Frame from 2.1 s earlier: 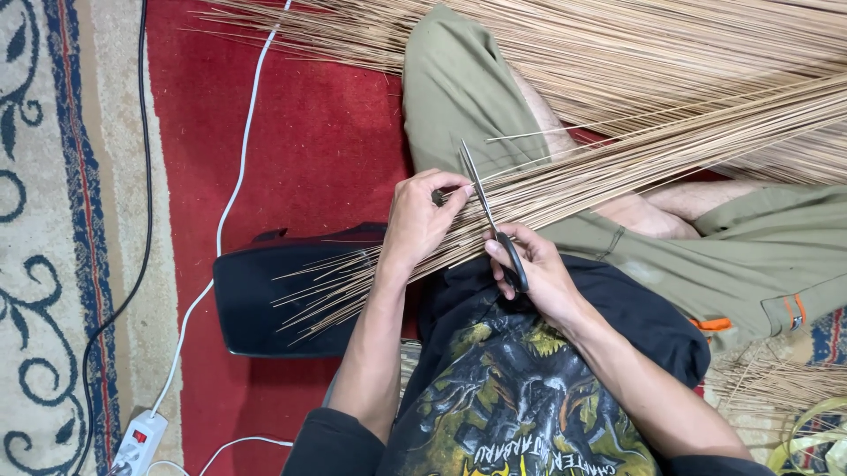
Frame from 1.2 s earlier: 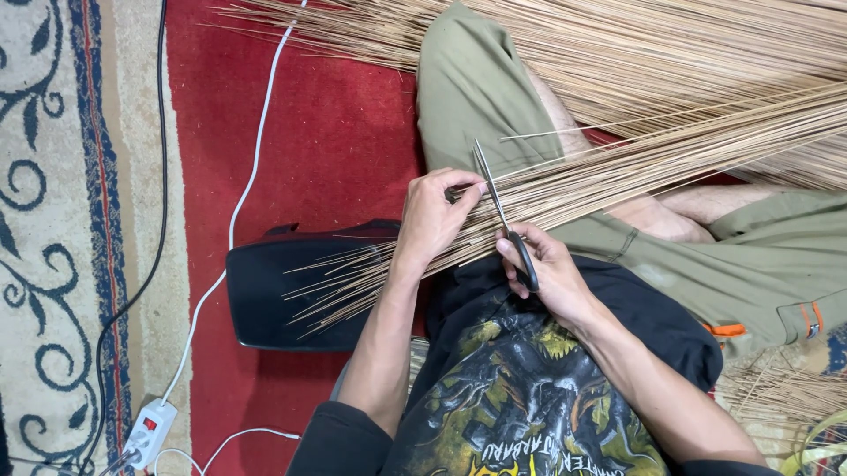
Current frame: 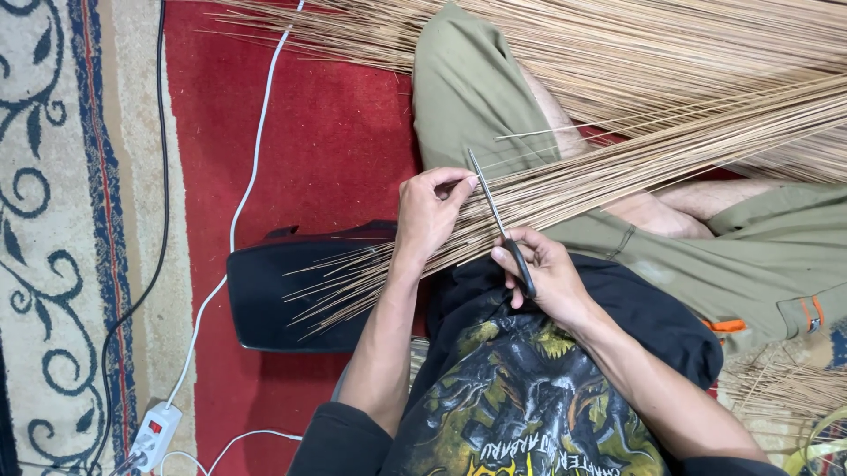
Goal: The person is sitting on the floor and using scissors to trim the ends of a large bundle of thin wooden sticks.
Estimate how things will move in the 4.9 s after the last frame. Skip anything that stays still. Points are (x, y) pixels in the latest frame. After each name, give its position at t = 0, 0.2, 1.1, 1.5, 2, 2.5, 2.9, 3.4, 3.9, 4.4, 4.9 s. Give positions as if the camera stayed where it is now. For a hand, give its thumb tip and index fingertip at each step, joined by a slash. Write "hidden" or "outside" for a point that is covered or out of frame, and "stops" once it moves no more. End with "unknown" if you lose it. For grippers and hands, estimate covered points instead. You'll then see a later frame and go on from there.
black-handled scissors: (504, 237) (507, 236) (672, 191) (752, 198) (793, 193) (755, 171) (747, 174) (732, 192) (620, 224) (533, 248) (506, 265)
bundle of thin wooden sticks: (614, 172) (614, 172) (614, 172) (614, 172) (614, 172) (646, 167) (656, 166) (673, 165) (661, 160) (635, 161) (626, 161)
left hand: (471, 186)/(476, 178) (469, 186)/(475, 180) (627, 213)/(647, 207) (700, 223)/(728, 211) (698, 212)/(741, 147) (657, 200)/(650, 155) (652, 193)/(644, 166) (643, 201)/(636, 157) (556, 208)/(536, 169) (454, 196)/(458, 182) (451, 212)/(458, 207)
right hand: (495, 251)/(494, 242) (496, 255)/(495, 241) (635, 210)/(664, 188) (710, 218)/(743, 196) (755, 217)/(789, 197) (723, 200)/(756, 179) (718, 199)/(746, 180) (697, 220)/(728, 199) (595, 252)/(614, 221) (522, 280)/(532, 246) (491, 291)/(499, 268)

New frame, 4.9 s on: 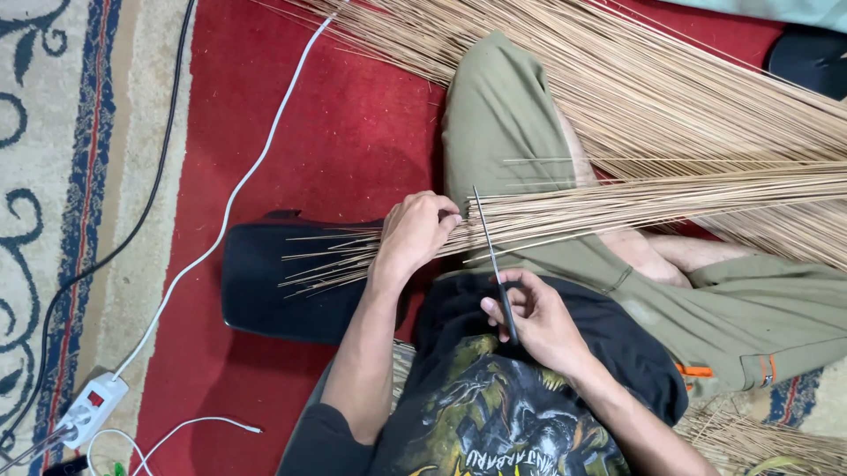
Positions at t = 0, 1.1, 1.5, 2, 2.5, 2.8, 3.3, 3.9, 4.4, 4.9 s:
black-handled scissors: (499, 280) (490, 295) (487, 285) (482, 274) (480, 272) (478, 273) (476, 270) (476, 265) stops
right hand: (482, 303)/(489, 282) (489, 315)/(487, 309) (480, 299)/(483, 298) (475, 285)/(476, 286) (473, 282)/(476, 283) (472, 284)/(475, 284) (470, 279)/(471, 277) stops

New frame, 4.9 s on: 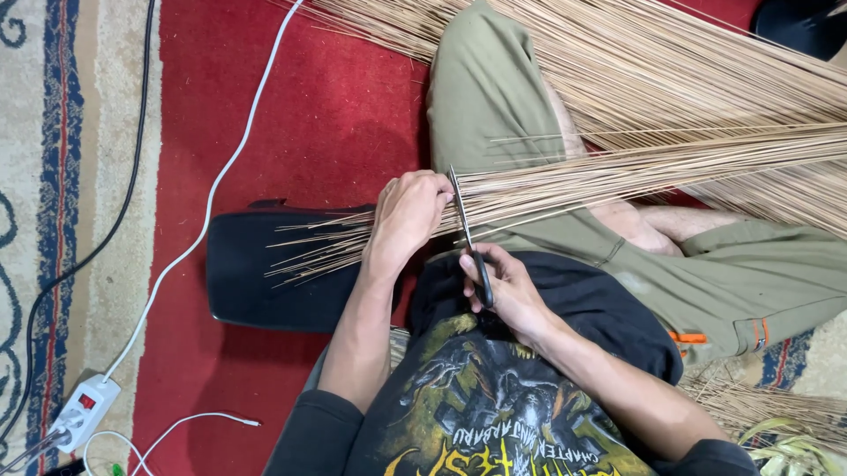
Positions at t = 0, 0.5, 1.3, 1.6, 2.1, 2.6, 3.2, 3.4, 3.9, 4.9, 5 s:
black-handled scissors: (470, 245) (473, 246) (470, 247) (471, 249) (493, 241) (521, 218) (542, 216) (553, 215) (656, 210) (788, 265) (806, 269)
bundle of thin wooden sticks: (617, 177) (617, 177) (617, 177) (617, 177) (617, 177) (617, 177) (617, 177) (617, 177) (617, 177) (697, 193) (701, 193)
short thin stick piece: hidden hidden hidden hidden hidden hidden hidden hidden (590, 220) (705, 251) (713, 254)
left hand: (443, 194)/(449, 198) (444, 196)/(453, 197) (441, 197)/(449, 195) (443, 196)/(450, 193) (452, 206)/(461, 202) (476, 237)/(494, 236) (504, 246)/(523, 231) (521, 246)/(538, 234) (550, 209)/(546, 207) (653, 227)/(643, 213) (655, 227)/(652, 208)
right hand: (462, 258)/(460, 255) (465, 260)/(461, 255) (462, 264)/(460, 255) (462, 266)/(461, 256) (475, 266)/(483, 242) (499, 253)/(516, 216) (526, 250)/(538, 220) (535, 249)/(548, 215) (626, 236)/(649, 206) (760, 285)/(780, 260) (776, 288)/(797, 266)

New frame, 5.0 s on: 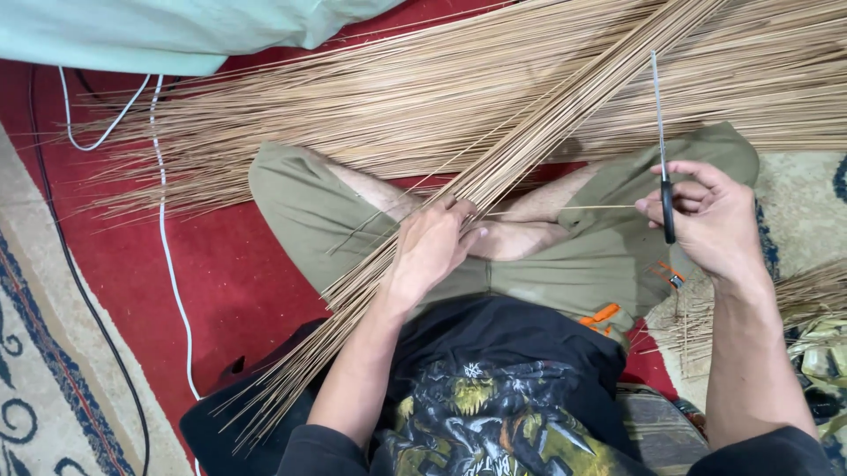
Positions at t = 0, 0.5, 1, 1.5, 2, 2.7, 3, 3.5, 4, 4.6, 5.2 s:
black-handled scissors: (664, 172) (711, 151) (574, 149) (562, 142) (532, 188) (362, 286) (331, 325) (316, 359) (331, 374) (328, 376) (308, 368)
bundle of thin wooden sticks: (508, 165) (511, 156) (511, 157) (506, 159) (484, 168) (453, 176) (476, 158) stops
short thin stick piece: (569, 208) (608, 186) hidden hidden hidden hidden hidden hidden hidden hidden hidden
left hand: (476, 231)/(467, 213) (468, 224)/(466, 192) (469, 223)/(457, 212) (465, 227)/(451, 216) (434, 258)/(421, 234) (278, 328)/(271, 319) (280, 350)/(271, 336) (281, 345)/(282, 335) (276, 339)/(280, 331) stops
right hand: (645, 210)/(657, 171) (685, 193)/(707, 152) (567, 182)/(578, 150) (548, 175)/(563, 146) (511, 218)/(527, 186) (368, 319)/(361, 282) (335, 348)/(329, 321) (315, 384)/(321, 364) (330, 396)/(338, 383) (325, 398)/(337, 387) (303, 386)/(318, 376)

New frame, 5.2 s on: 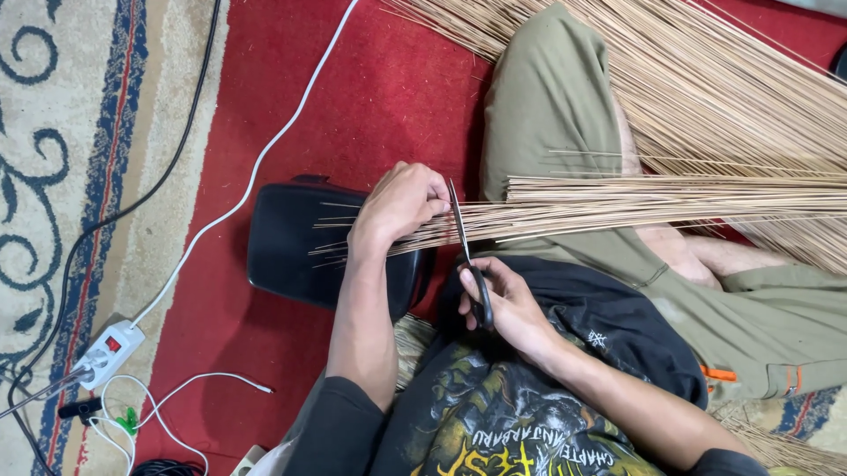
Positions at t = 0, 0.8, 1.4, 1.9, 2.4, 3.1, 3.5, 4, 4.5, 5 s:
black-handled scissors: (467, 259) (466, 256) (468, 261) (474, 271) (535, 242) (669, 254) (779, 289) (803, 269) (771, 249) (770, 265)
bundle of thin wooden sticks: (662, 200) (662, 200) (662, 200) (662, 200) (662, 200) (662, 200) (662, 200) (702, 227) (696, 229) (692, 224)
left hand: (443, 209)/(447, 206) (442, 208)/(447, 206) (439, 206)/(445, 206) (434, 197)/(440, 197) (477, 207)/(485, 202) (637, 288)/(638, 280) (715, 285)/(721, 284) (711, 267)/(740, 249) (683, 265)/(727, 239) (665, 260)/(706, 229)
right hand: (464, 272)/(458, 271) (459, 266)/(455, 268) (458, 277)/(459, 276) (466, 292)/(466, 283) (517, 270)/(525, 244) (624, 283)/(654, 247) (724, 301)/(762, 281) (759, 286)/(797, 269) (740, 270)/(772, 251) (732, 275)/(767, 261)

